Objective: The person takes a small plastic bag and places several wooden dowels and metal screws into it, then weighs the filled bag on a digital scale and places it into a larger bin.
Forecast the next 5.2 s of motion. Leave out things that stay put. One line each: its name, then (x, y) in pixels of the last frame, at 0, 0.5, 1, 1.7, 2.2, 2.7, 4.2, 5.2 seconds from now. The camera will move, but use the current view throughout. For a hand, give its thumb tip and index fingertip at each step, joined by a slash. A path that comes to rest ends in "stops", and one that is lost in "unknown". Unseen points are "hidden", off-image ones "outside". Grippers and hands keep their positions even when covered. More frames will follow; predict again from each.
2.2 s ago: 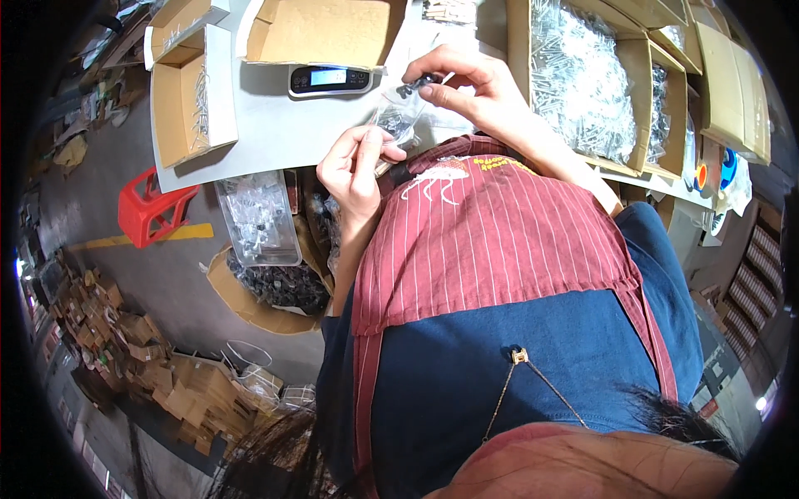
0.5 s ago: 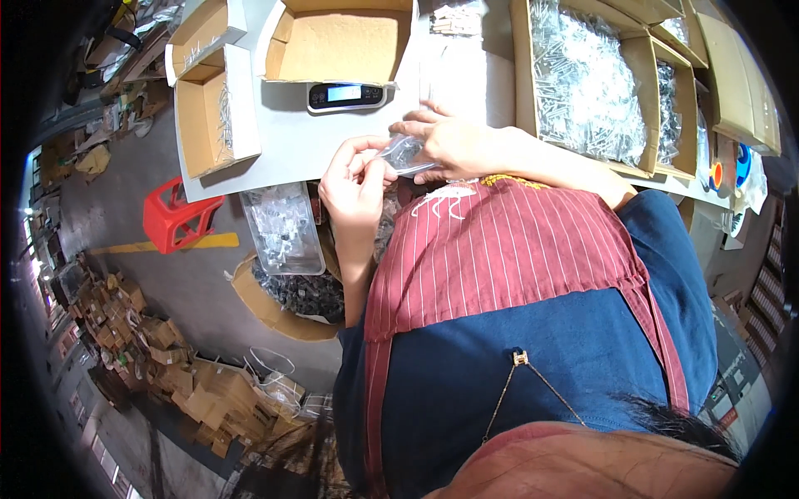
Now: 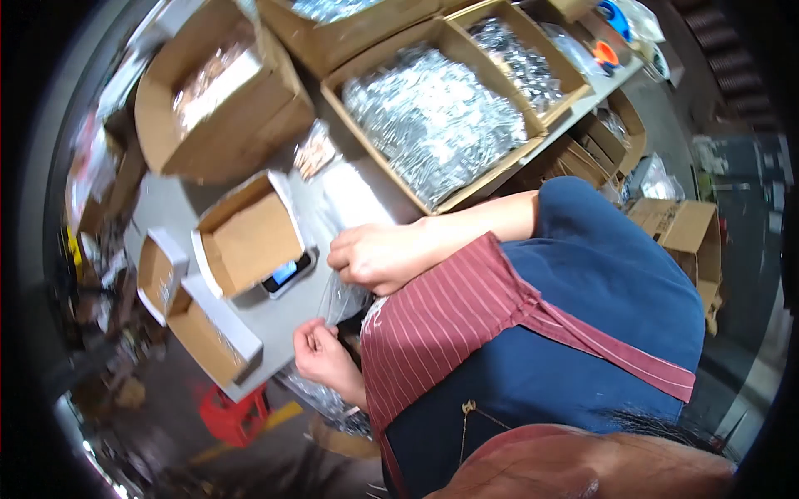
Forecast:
clear zip bag of mixed hardware: (342, 299) (336, 294) (329, 304) (338, 293) (340, 304) (343, 304) (323, 306) (332, 287)
left hand: (317, 325)/(319, 319) (322, 311)/(314, 304) (317, 302)/(306, 296) (313, 300)/(314, 298) (319, 299)/(313, 298) (316, 297)/(314, 298) (290, 313)/(289, 313) outside
right hand: (374, 283)/(361, 273) (357, 280)/(348, 268) (336, 291)/(331, 284) (338, 283)/(335, 277) (332, 293)/(326, 281) (326, 292)/(319, 283) (347, 288)/(336, 275) (356, 263)/(350, 252)

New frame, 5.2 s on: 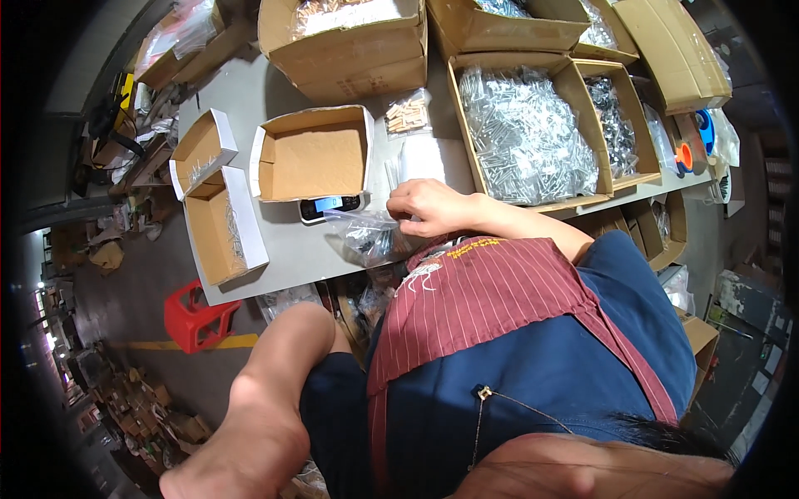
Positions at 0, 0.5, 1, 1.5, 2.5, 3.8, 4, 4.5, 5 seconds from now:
clear zip bag of mixed hardware: (371, 237) (367, 234) (369, 234) (369, 233) (369, 232) (292, 289) (289, 284) (242, 251) (250, 175)
left hand: outside outside outside outside (272, 412)/(281, 405) (295, 309)/(294, 265) (294, 306)/(290, 258) (249, 276)/(270, 224) (227, 211)/(236, 185)
right hand: (405, 226)/(402, 214) (404, 224)/(402, 212) (406, 224)/(402, 212) (405, 224)/(403, 212) (408, 225)/(402, 214) (382, 171)/(376, 168) (383, 173)/(374, 169) (456, 114)/(446, 105) (480, 105)/(469, 99)

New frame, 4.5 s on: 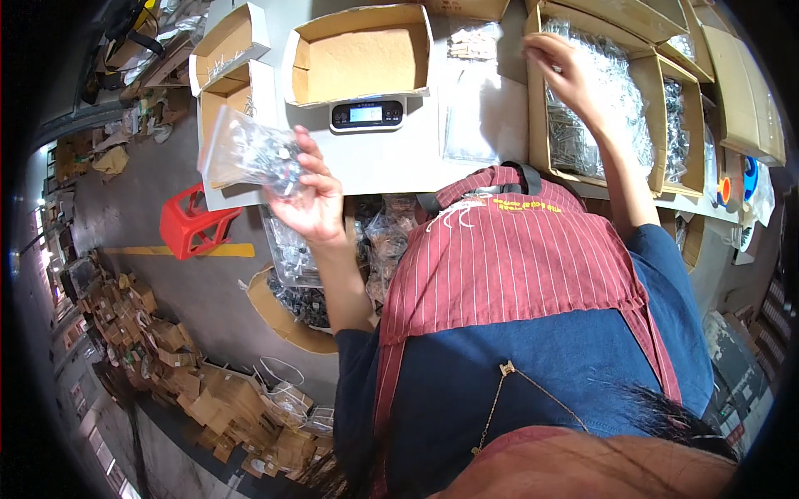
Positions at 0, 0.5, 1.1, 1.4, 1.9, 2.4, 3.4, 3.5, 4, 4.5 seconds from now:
clear zip bag of mixed hardware: (256, 155) (282, 69) (315, 62) (309, 66) (309, 71) (311, 66) (334, 218) (321, 236) (359, 255) hidden
left hand: (260, 184)/(295, 128) (247, 106)/(263, 79) (286, 87)/(289, 71) (276, 94)/(286, 80) (269, 101)/(279, 82) (290, 120)/(278, 84) (291, 235)/(300, 218) (298, 253)/(297, 239) (381, 276)/(366, 264) (435, 254)/(431, 251)
right hand: (529, 57)/(520, 44) (555, 57)/(543, 47) (558, 55)/(545, 48) (557, 55)/(545, 48) (557, 54)/(544, 48) (557, 54)/(544, 48) (564, 51)/(551, 43) (568, 49)/(555, 41) (576, 46)/(564, 39) (596, 73)/(582, 66)

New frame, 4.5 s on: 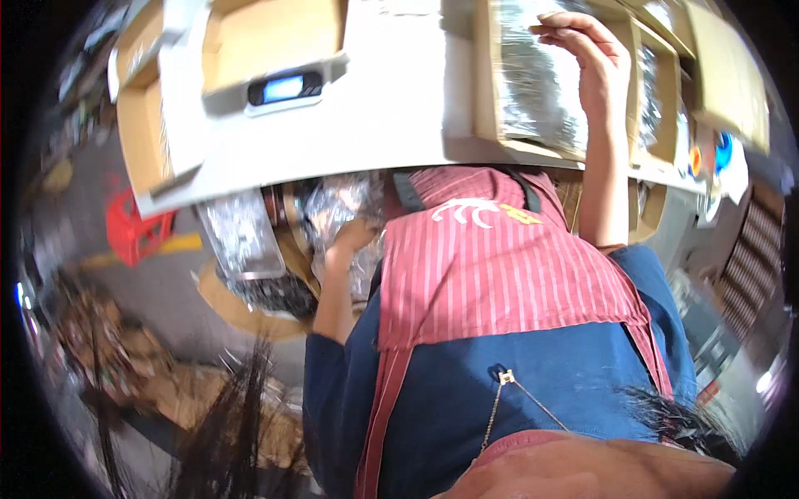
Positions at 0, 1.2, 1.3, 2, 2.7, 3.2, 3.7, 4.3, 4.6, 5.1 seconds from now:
small bag of wooden dowels: hidden hidden hidden hidden hidden hidden hidden (640, 2) outside (362, 257)
small bag of bluish screws: hidden hidden hidden hidden hidden hidden hidden outside outside (346, 226)
right hand: (576, 32)/(559, 22) (704, 47)/(695, 35) (684, 3)/outside outside outside outside unknown

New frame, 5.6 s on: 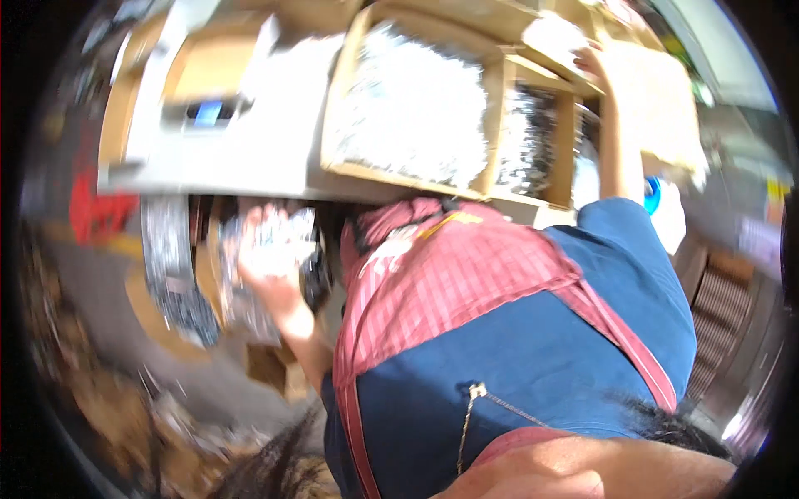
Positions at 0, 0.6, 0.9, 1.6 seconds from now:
small bag of wooden dowels: (272, 259) (469, 183) (480, 152) (453, 161)
small bag of bluish screws: (282, 228) (489, 150) hidden hidden
small zip bag of silver parts: hidden (562, 93) (509, 131) (477, 134)
left hand: (249, 235)/(256, 216) (511, 126)/(501, 113) (511, 100)/(503, 99) (484, 116)/(477, 114)
right hand: (583, 42)/(582, 40) (592, 108)/(559, 117) (582, 144)/(556, 141) (581, 153)/(582, 142)

